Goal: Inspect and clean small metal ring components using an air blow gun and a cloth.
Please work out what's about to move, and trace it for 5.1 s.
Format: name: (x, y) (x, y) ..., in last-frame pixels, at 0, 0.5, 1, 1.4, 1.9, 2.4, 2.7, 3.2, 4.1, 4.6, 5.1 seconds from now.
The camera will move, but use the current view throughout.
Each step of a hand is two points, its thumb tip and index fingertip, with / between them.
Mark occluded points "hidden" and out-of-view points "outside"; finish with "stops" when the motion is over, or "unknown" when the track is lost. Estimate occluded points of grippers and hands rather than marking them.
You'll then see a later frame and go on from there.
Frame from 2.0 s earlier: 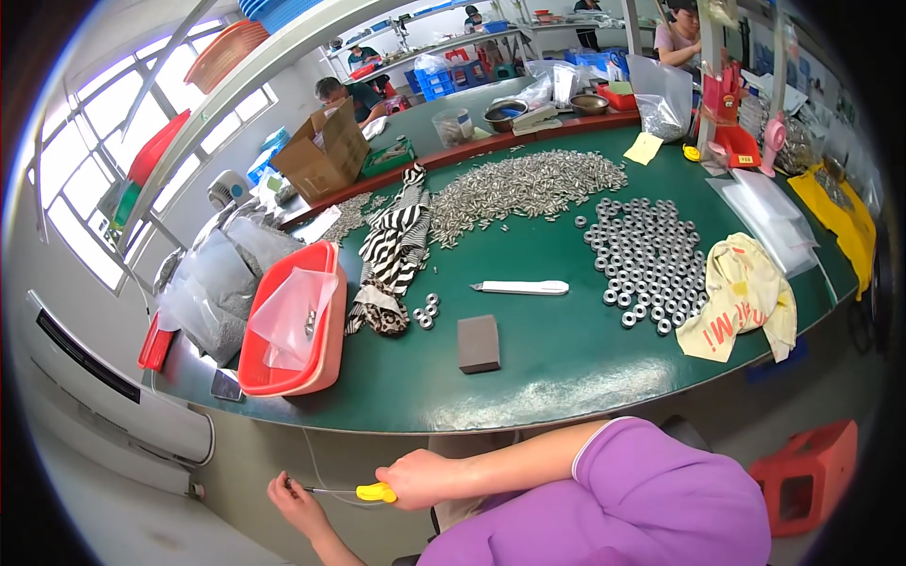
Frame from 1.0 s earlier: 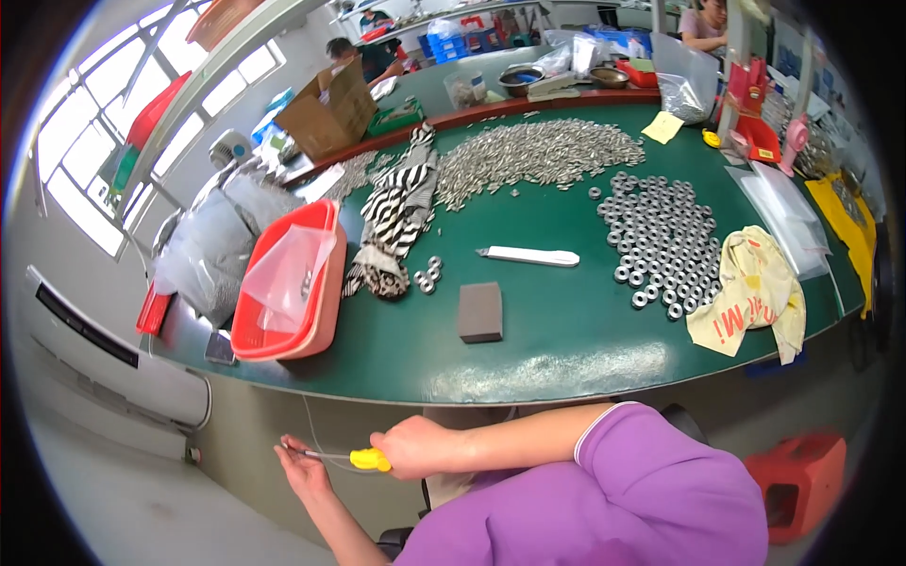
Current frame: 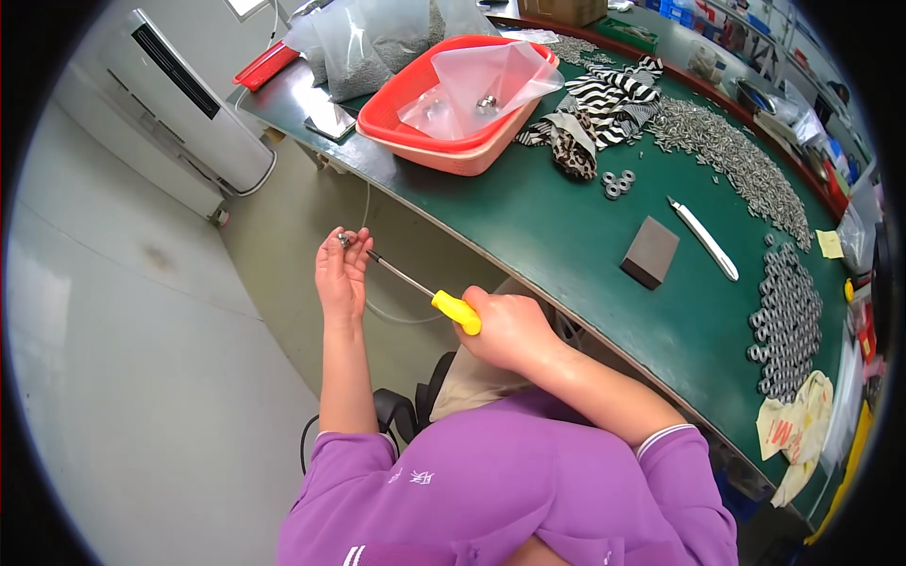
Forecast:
yellow air blow gun: (453, 310) (442, 313) (397, 37) (395, 121) (407, 112) stops
small metal ring: (344, 241) (355, 249) (349, 235) (352, 244) (490, 202) (520, 182) (539, 169) hidden hidden hidden (511, 196)
leopard-print cloth: (572, 147) (572, 147) (572, 147) (572, 147) (569, 152) (537, 161) (559, 139) (535, 159) (505, 214) (497, 200) (553, 139)
left hand: (334, 239)/(344, 231) (351, 251)/(350, 240) (347, 241)/(344, 220) (346, 247)/(346, 228) (478, 208)/(484, 183) (528, 181)/(533, 155) (523, 167)/(533, 144) (492, 167)/(512, 148) (475, 203)/(489, 191) (472, 203)/(486, 196) (495, 189)/(517, 182)
right hand: (463, 326)/(476, 312) (442, 330)/(456, 309) (364, 43)/(394, 54) (405, 165)/(416, 115) (565, 161)/(563, 151) (553, 170)/(555, 155) (577, 138)/(582, 125) (542, 186)/(553, 160) (522, 218)/(516, 191) (518, 210)/(527, 195) (554, 141)/(553, 139)

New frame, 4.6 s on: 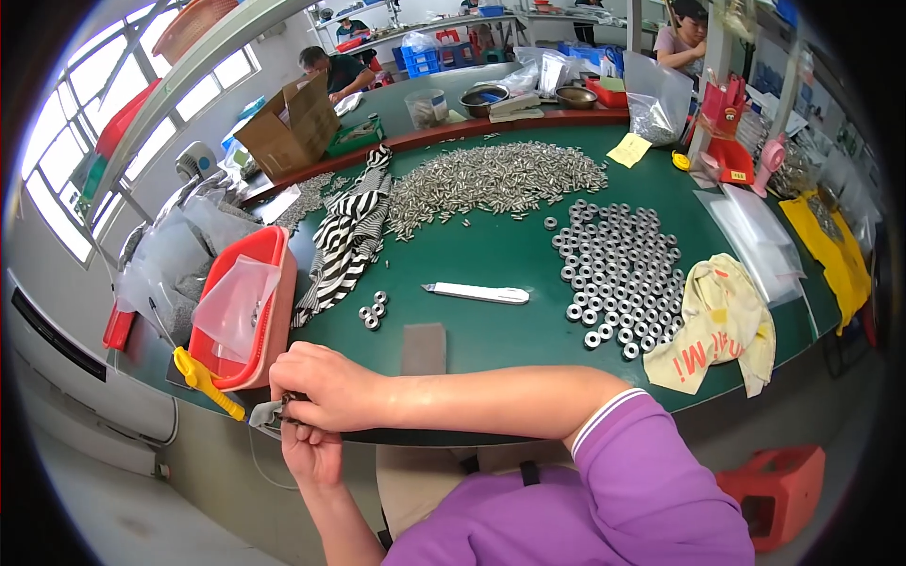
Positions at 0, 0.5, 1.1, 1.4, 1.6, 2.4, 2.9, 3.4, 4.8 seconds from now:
small metal ring: hidden (297, 388) (303, 382) (306, 379) (303, 378) (312, 385) (209, 329) hidden hidden
leopard-print cloth: (272, 413) (283, 339) (291, 408) (318, 331) (312, 325) (319, 273) (343, 298) stops
left hand: (281, 407)/(284, 397) (285, 389)/(293, 377) (288, 392)/(292, 392) (291, 382)/(308, 369) (288, 383)/(300, 372) (314, 395)/(278, 366) (225, 333)/(204, 312) (254, 303)/(256, 296) (306, 397)/(302, 375)
right hand: (292, 408)/(287, 396) (282, 341)/(286, 334) (305, 400)/(289, 394) (307, 300)/(308, 301) (298, 296)/(297, 312) (327, 281)/(332, 233) (325, 256)/(319, 201) (337, 247)/(333, 194) (401, 346)/(373, 309)

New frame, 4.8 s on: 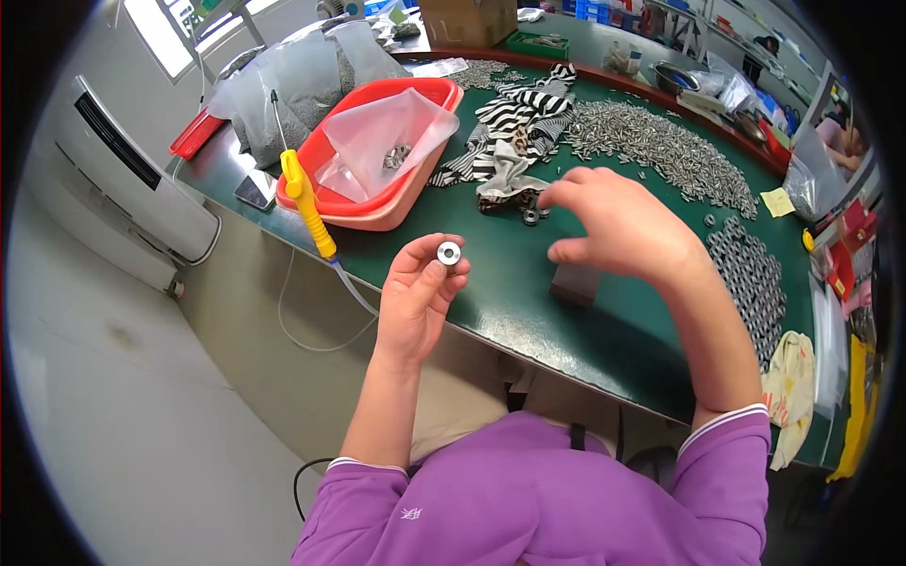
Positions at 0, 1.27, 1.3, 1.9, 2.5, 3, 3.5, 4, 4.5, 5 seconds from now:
small metal ring: (449, 253) (520, 266) (518, 266) hidden hidden (518, 270) (518, 267) (517, 264) stops
dark gray sanding sponge: (576, 279) (579, 210) (579, 213) (522, 292) (523, 294) (555, 231) (517, 306) (524, 291) (569, 222) (563, 231)
left hand: (435, 261)/(440, 236) (502, 264)/(509, 252) (502, 267)/(508, 252) (501, 263)/(504, 248) (497, 265)/(501, 249) (502, 260)/(504, 248) (491, 260)/(514, 251) (494, 259)/(509, 247) stops
right hand: (567, 255)/(553, 205) (570, 276)/(571, 200) (583, 251)/(591, 178) (537, 332)/(516, 259) (533, 334)/(518, 265) (562, 267)/(560, 197) (532, 338)/(509, 276) (536, 323)/(519, 263) (574, 265)/(578, 189) (566, 273)/(572, 198)

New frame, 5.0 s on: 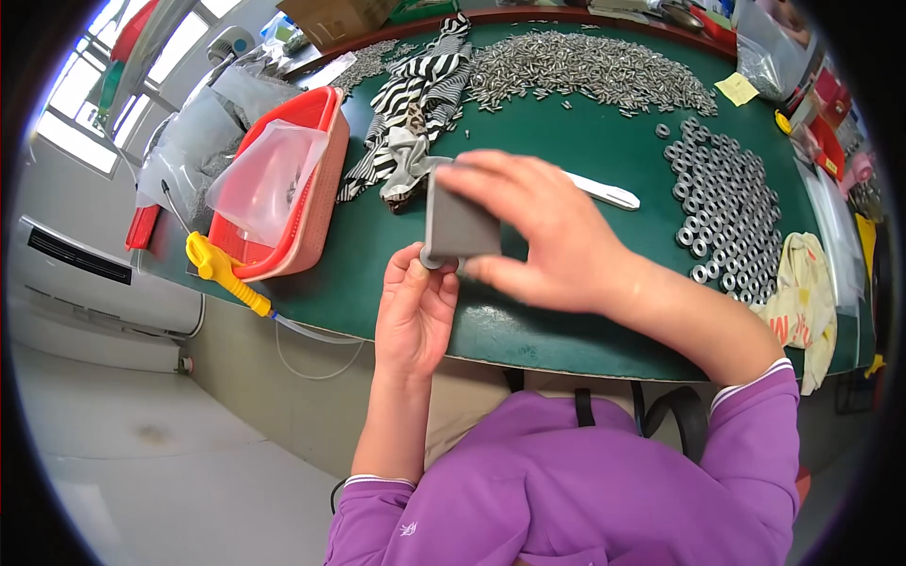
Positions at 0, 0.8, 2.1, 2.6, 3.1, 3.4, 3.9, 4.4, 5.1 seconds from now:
dark gray sanding sponge: (462, 215) (440, 299) (471, 193) (438, 283) (473, 189) (441, 287) (466, 221) (475, 190) (475, 186)
left hand: (410, 263)/(415, 243) (416, 265)/(421, 255) (436, 268)/(427, 232) (415, 270)/(394, 225) (442, 266)/(400, 218) (438, 267)/(394, 221) (442, 264)/(399, 219) (437, 265)/(399, 219) (432, 262)/(428, 229)
right hand: (486, 258)/(456, 174) (475, 335)/(414, 264) (498, 238)/(466, 152) (469, 322)/(423, 253) (493, 229)/(472, 151) (473, 322)/(422, 242) (484, 262)/(466, 183) (488, 225)/(477, 151) (492, 231)/(477, 147)

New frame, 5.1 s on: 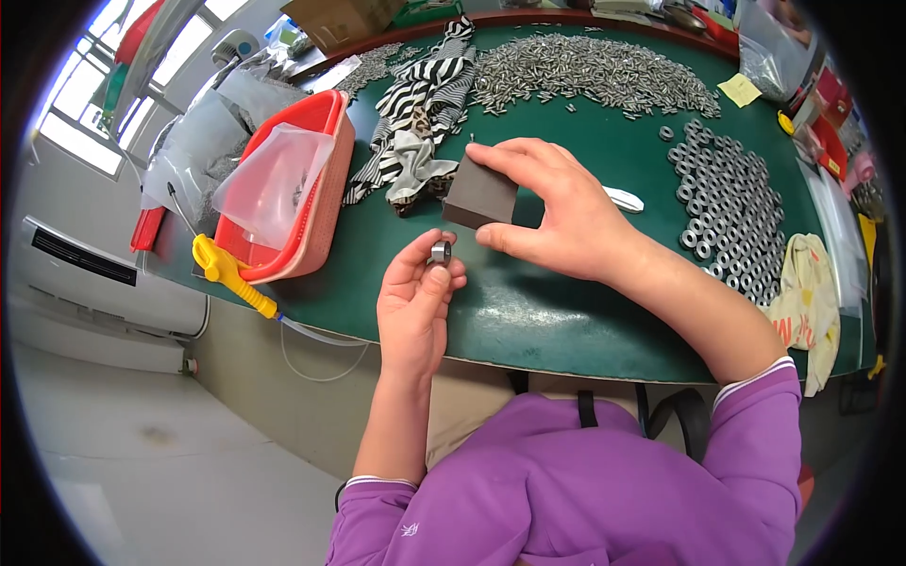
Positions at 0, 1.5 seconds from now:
left hand: (437, 265)/(433, 232) (445, 272)/(401, 222)

